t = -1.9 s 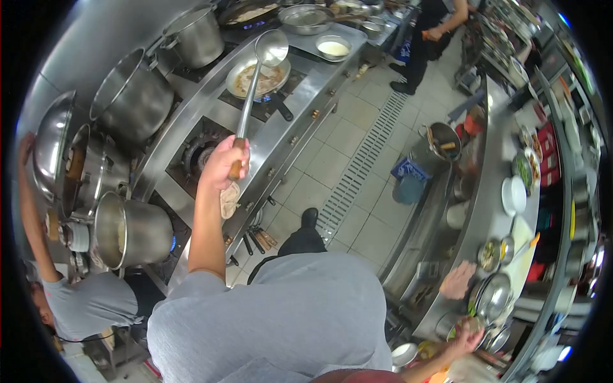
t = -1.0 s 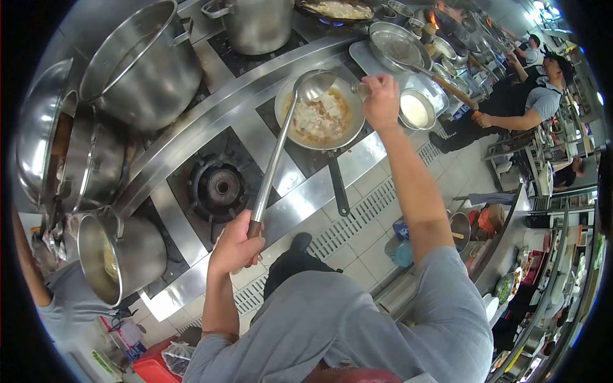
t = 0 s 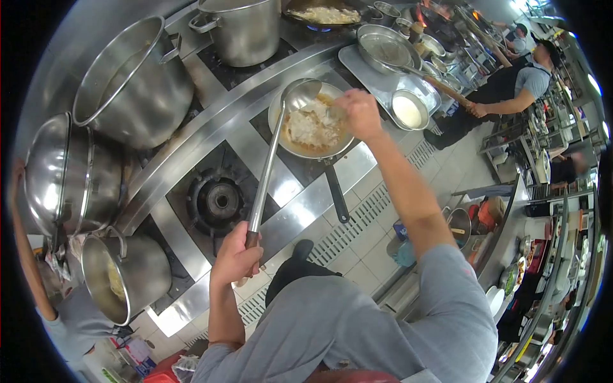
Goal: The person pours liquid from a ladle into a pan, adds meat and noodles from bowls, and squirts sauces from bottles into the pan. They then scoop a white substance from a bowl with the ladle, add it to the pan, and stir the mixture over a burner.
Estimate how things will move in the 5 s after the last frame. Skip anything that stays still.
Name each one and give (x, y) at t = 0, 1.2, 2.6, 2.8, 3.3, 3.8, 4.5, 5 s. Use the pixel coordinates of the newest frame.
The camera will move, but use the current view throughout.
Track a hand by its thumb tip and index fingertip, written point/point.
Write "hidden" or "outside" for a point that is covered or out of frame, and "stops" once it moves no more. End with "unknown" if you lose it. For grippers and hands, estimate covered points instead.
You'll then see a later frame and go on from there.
long steel ladle with wooden handle: (274, 148) (461, 264) outside outside outside outside outside outside
small glass seasoning shaker: (337, 112) (432, 358) outside stops
left hand: (259, 251)/(257, 240) (394, 290)/(398, 288) outside outside outside outside outside outside
right hand: (355, 109)/(346, 101) (426, 362)/(437, 360) outside outside outside outside outside outside

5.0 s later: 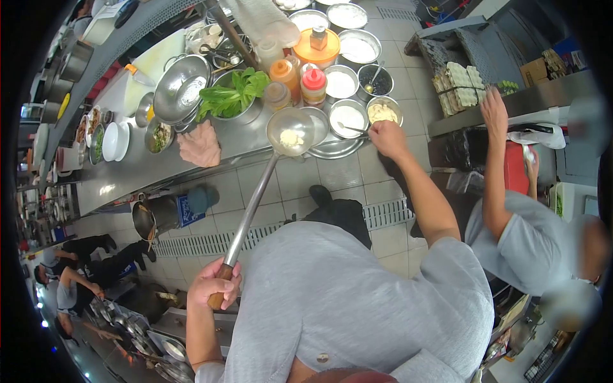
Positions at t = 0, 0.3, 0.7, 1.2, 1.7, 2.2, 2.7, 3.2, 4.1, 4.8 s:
long steel ladle with wooden handle: (261, 188) (261, 190) (275, 189) (225, 212) (233, 215) (242, 205) (235, 208) (234, 208) (230, 208) (224, 211)
small metal spoon: (354, 128) (360, 131) (360, 124) (321, 126) (317, 135) (328, 127) (326, 130) (321, 125) (319, 125) (317, 131)
left hand: (229, 286)/(233, 274) (228, 287)/(233, 275) (235, 275)/(240, 265) (219, 313)/(220, 300) (225, 314)/(228, 302) (222, 302)/(226, 291) (220, 303)/(224, 292) (221, 303)/(224, 291) (219, 307)/(223, 295) (216, 310)/(219, 297)
right hand: (373, 132)/(374, 134) (378, 136)/(379, 138) (382, 133)/(384, 136) (341, 122)/(342, 121) (339, 127)/(342, 127) (353, 124)/(355, 124) (348, 123)/(351, 124) (342, 121)/(346, 122) (340, 122)/(344, 123) (342, 127)/(345, 128)

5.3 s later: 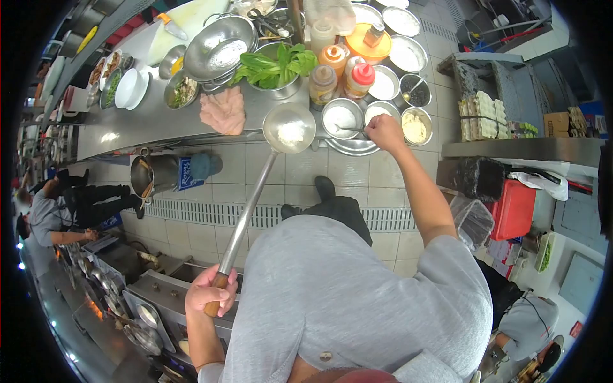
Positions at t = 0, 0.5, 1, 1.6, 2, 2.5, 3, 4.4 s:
long steel ladle with wooden handle: (259, 186) (266, 188) (287, 186) (184, 241) (136, 312) (171, 350) (173, 350) (177, 354)
small metal spoon: (350, 129) (367, 125) (374, 117) hidden hidden hidden hidden hidden
left hand: (225, 295)/(229, 280) (230, 290)/(236, 277) (240, 282)/(246, 270) (218, 306)/(223, 292) (186, 320)/(191, 313) (233, 307)/(233, 301) (224, 309)/(222, 306) (225, 310)/(220, 307)
right hand: (370, 130)/(372, 131) (386, 131)/(389, 134) (394, 125)/(396, 128) (280, 185)/(276, 179) (162, 316)/(157, 313) (165, 335)/(166, 334) (166, 345)/(169, 342) (165, 346)/(169, 345)

